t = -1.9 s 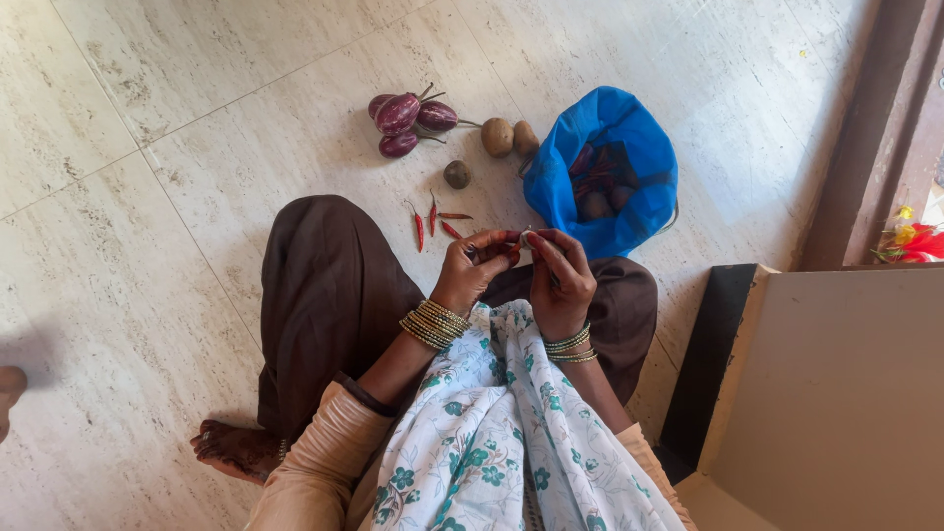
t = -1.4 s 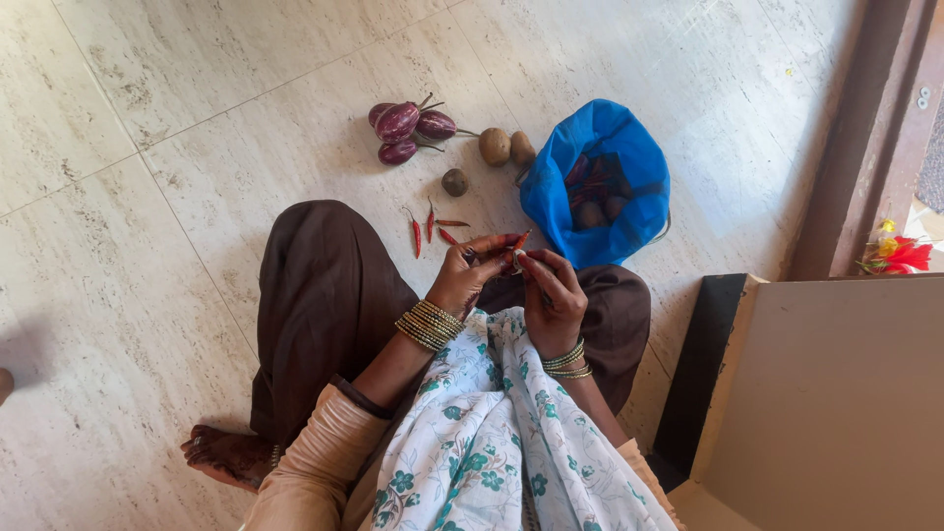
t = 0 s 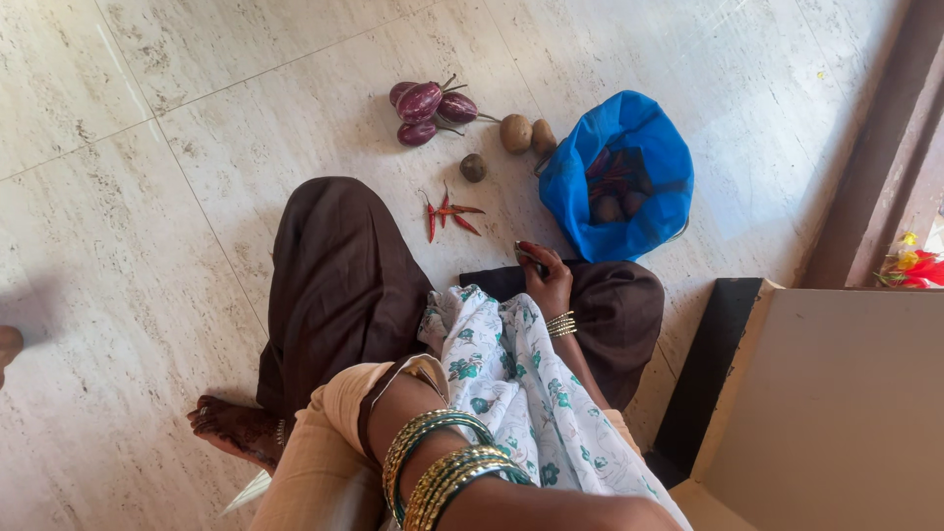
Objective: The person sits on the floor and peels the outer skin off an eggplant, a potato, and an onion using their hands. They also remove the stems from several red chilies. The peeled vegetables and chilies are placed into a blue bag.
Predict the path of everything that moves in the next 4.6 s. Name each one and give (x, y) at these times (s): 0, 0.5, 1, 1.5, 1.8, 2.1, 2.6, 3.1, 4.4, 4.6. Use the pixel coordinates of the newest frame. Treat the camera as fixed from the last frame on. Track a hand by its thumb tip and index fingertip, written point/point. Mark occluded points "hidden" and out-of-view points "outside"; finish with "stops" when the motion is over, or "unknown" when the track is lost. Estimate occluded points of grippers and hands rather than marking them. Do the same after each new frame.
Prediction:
small white-tipped hand tool: (521, 248) (517, 251) (519, 249) (653, 207) (647, 193) (648, 192) (656, 207) (645, 207) (522, 234) (512, 238)
right hand: (526, 262)/(524, 246) (521, 260)/(520, 245) (524, 260)/(523, 244) (646, 215)/(654, 203) (646, 207)/(654, 192) (646, 204)/(655, 189) (652, 213)/(661, 204) (645, 213)/(652, 205) (523, 251)/(524, 236) (526, 250)/(520, 235)

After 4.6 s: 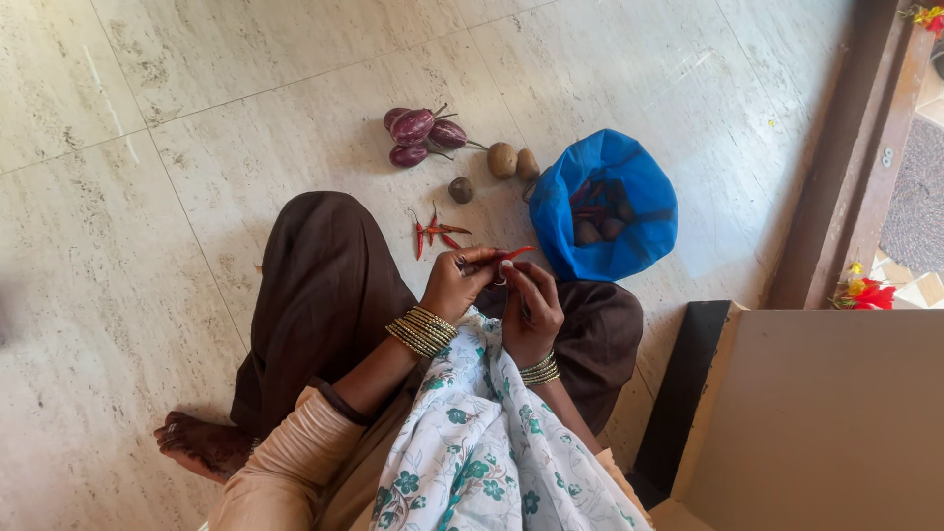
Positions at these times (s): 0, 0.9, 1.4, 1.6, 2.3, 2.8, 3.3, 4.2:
small white-tipped hand tool: (506, 267) (517, 261) (512, 263) (513, 260) (523, 254) (523, 257) (529, 254) (517, 257)
right hand: (518, 279)/(514, 265) (519, 280)/(520, 262) (520, 276)/(515, 260) (520, 275)/(518, 258) (532, 269)/(529, 252) stops

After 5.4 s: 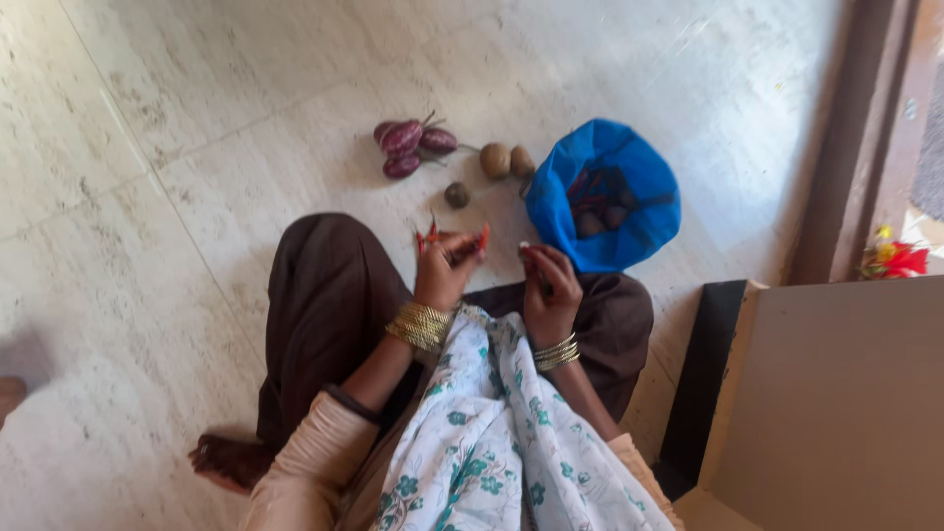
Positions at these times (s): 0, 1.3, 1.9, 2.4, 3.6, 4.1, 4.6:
small white-tipped hand tool: (525, 248) (505, 269) (626, 244) (620, 245) (507, 262) stops
red chili: (482, 239) hidden (431, 236) stops
left hand: (479, 255)/(478, 240) (469, 209)/(459, 176) (613, 227)/(609, 223) (605, 215)/(603, 212) (495, 277)/(503, 259) stops
right hand: (532, 266)/(530, 253) (513, 278)/(507, 266) (624, 255)/(630, 242) (619, 254)/(624, 241) (511, 277)/(508, 265) stops

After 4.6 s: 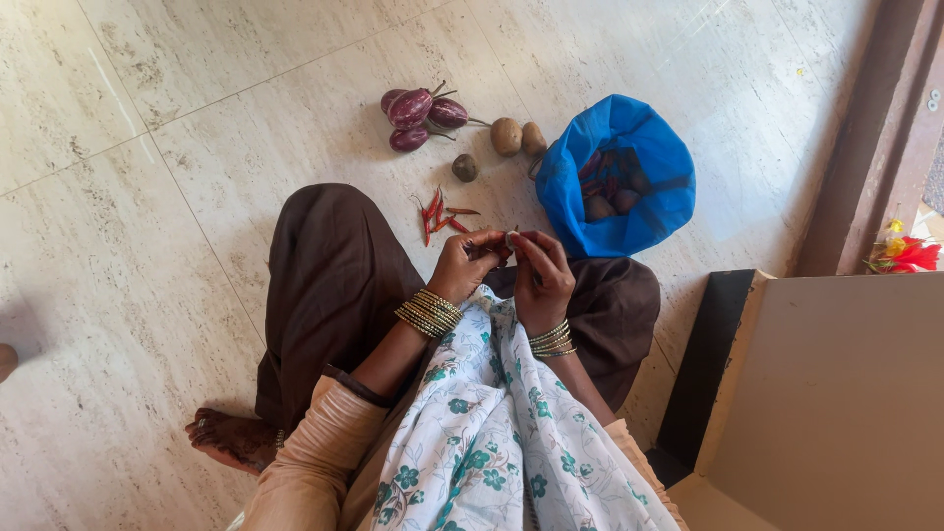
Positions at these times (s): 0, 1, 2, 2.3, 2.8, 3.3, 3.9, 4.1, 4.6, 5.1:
red chili: (504, 240) (517, 239) (461, 240) stops
left hand: (500, 254)/(509, 235) (503, 258)/(514, 241) (423, 203)/(414, 191) (280, 236)/(266, 235) (247, 345)/(263, 337) (256, 354)/(263, 346) (294, 261)/(291, 256) (285, 244)/(285, 248) (286, 240)/(299, 251) (293, 248)/(294, 252)
right hand: (520, 253)/(515, 238) (526, 257)/(518, 238) (520, 259)/(517, 248) (505, 267)/(497, 257) (492, 277)/(479, 269) (467, 290)/(454, 280) (441, 327)/(422, 315) (442, 327)/(423, 311) (439, 322)/(423, 309) (446, 336)/(434, 314)

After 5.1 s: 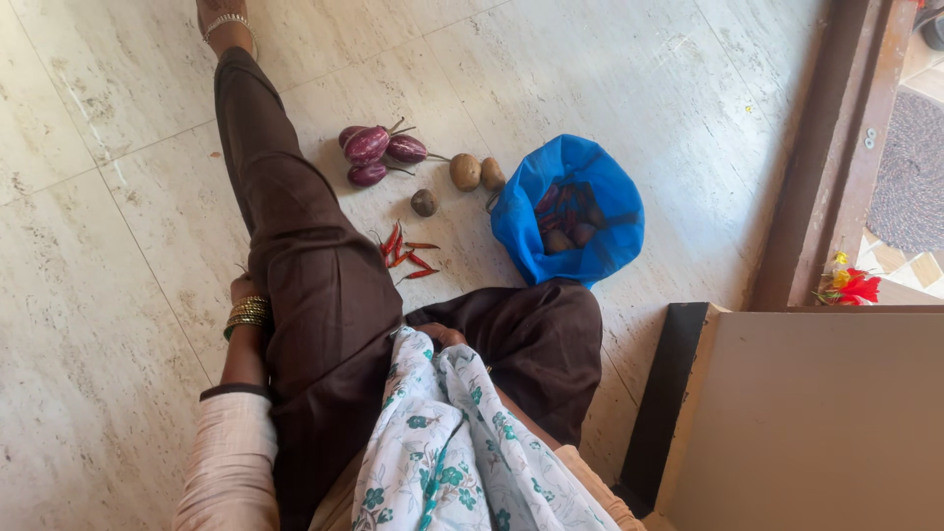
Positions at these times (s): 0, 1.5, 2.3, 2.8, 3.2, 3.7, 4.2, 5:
blue bag: (568, 212) (568, 212) (568, 212) (568, 212) (568, 212) (568, 212) (616, 216) (635, 227)
small white-tipped hand tool: hidden (627, 249) (569, 248) (473, 255) (479, 253) (478, 257) (646, 238) (621, 273)
large light brown potato: hidden hidden (474, 243) (454, 263) (458, 265) (457, 265) (493, 254) (518, 250)
left hand: (272, 270)/(274, 274) (602, 261)/(606, 245) (455, 218)/(486, 219) (436, 250)/(457, 236) (443, 252)/(463, 243) (446, 251)/(469, 246) (508, 252)/(504, 245) (519, 231)/(523, 236)
right hand: (421, 360)/(410, 338) (623, 257)/(633, 248) (566, 257)/(572, 243) (477, 272)/(472, 256) (484, 269)/(479, 253) (488, 274)/(485, 258) (635, 248)/(648, 238) (618, 282)/(629, 271)

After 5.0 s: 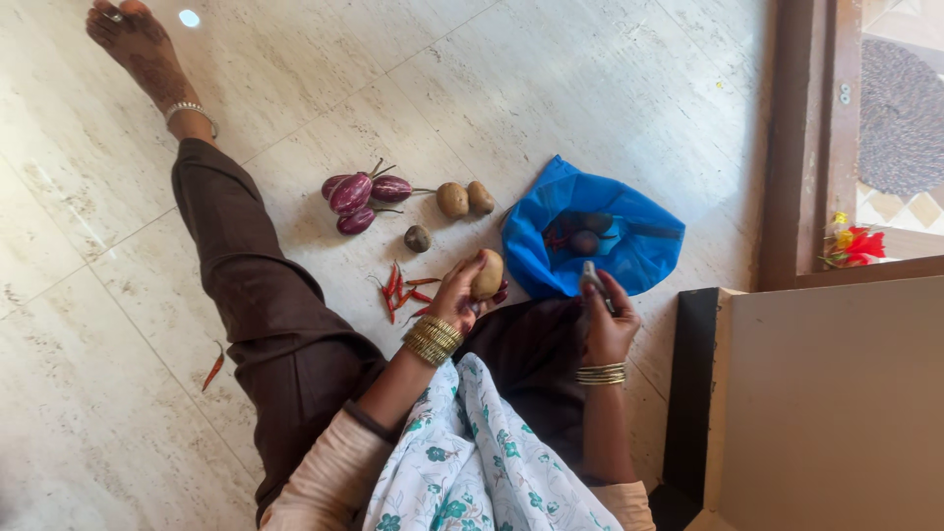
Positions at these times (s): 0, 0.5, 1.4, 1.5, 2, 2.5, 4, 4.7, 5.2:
small white-tipped hand tool: (592, 276) (451, 303) (456, 305) (460, 294) (458, 298) (462, 294) (425, 306) (419, 306) (430, 296)
large light brown potato: (484, 273) (439, 304) (440, 300) (447, 308) (437, 295) (443, 304) (425, 289) (430, 289) (432, 296)
left hand: (480, 254)/(487, 257) (442, 309)/(444, 283) (436, 298)/(436, 280) (442, 304)/(443, 282) (430, 292)/(430, 275) (435, 300)/(435, 281) (402, 292)/(433, 286) (400, 285)/(439, 286) (410, 293)/(439, 285)
right hand: (590, 286)/(599, 271) (467, 319)/(459, 305) (468, 318)/(459, 305) (473, 309)/(463, 296) (470, 310)/(463, 297) (472, 309)/(465, 296) (442, 325)/(426, 311) (438, 327)/(418, 311) (447, 327)/(425, 309)

